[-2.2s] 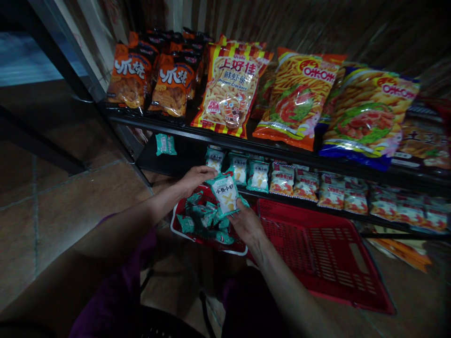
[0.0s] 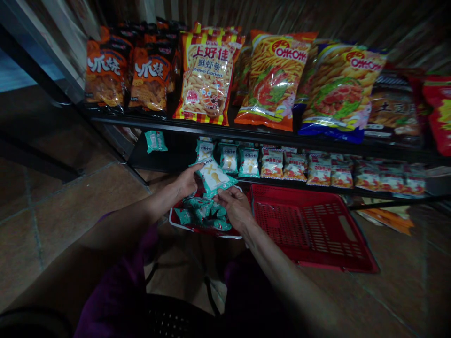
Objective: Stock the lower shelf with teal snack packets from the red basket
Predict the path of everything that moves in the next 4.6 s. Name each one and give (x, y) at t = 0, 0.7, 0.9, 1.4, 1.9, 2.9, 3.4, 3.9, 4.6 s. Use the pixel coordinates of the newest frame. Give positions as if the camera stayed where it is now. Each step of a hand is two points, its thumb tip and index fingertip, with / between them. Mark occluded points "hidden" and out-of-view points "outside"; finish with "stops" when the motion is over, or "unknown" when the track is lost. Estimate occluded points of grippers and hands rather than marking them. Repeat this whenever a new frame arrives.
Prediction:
teal snack packet: (213, 177) (209, 173) (208, 172) (208, 173) (216, 177) (216, 186) (211, 186) (213, 189) (197, 195)
left hand: (205, 165)/(209, 166) (210, 167)/(212, 166) (209, 166)/(214, 166) (210, 168)/(211, 163) (216, 172)/(215, 170) (215, 189)/(216, 187) (210, 183)/(211, 185) (212, 183)/(212, 188) (195, 189)/(198, 192)
right hand: (219, 190)/(227, 197) (224, 185)/(226, 184) (222, 187)/(225, 186) (223, 184)/(223, 182) (225, 184)/(227, 182) (220, 183)/(219, 183) (215, 183)/(215, 182) (218, 185)/(217, 185) (201, 190)/(201, 189)

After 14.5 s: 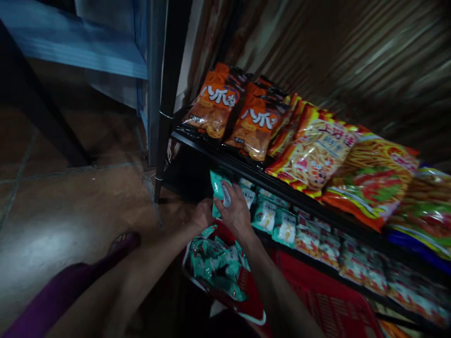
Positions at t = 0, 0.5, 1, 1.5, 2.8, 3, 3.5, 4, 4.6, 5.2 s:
teal snack packet: (221, 192) (239, 238) (245, 231) (258, 232) (258, 220) (258, 220) (254, 220) (251, 227) (242, 232) (241, 230)
right hand: (217, 198)/(222, 182) (242, 254)/(254, 230) (262, 242)/(255, 232) (268, 243)/(265, 234) (262, 246)/(260, 230) (259, 246)/(259, 227) (267, 238)/(259, 229) (265, 240)/(257, 231) (258, 241)/(251, 233) (256, 242)/(257, 225)

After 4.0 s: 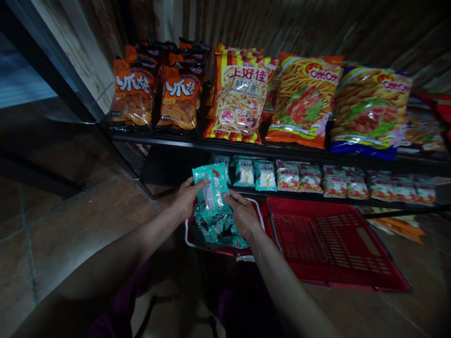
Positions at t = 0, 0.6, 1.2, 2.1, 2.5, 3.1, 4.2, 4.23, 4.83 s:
teal snack packet: (212, 188) (206, 195) (205, 194) (211, 189) (213, 189) (209, 191) (211, 205) (211, 205) (219, 203)
left hand: (210, 180)/(206, 178) (201, 175)/(197, 175) (197, 175)/(192, 176) (191, 167)/(196, 175) (199, 174)/(200, 176) (199, 174)/(199, 171) (208, 182)/(205, 182) (208, 182)/(206, 183) (214, 190)/(212, 191)
right hand: (223, 193)/(221, 189) (218, 197)/(216, 192) (218, 198)/(218, 185) (213, 200)/(212, 186) (220, 193)/(218, 187) (217, 199)/(218, 195) (225, 189)/(228, 190) (226, 189)/(229, 191) (235, 188)/(236, 188)

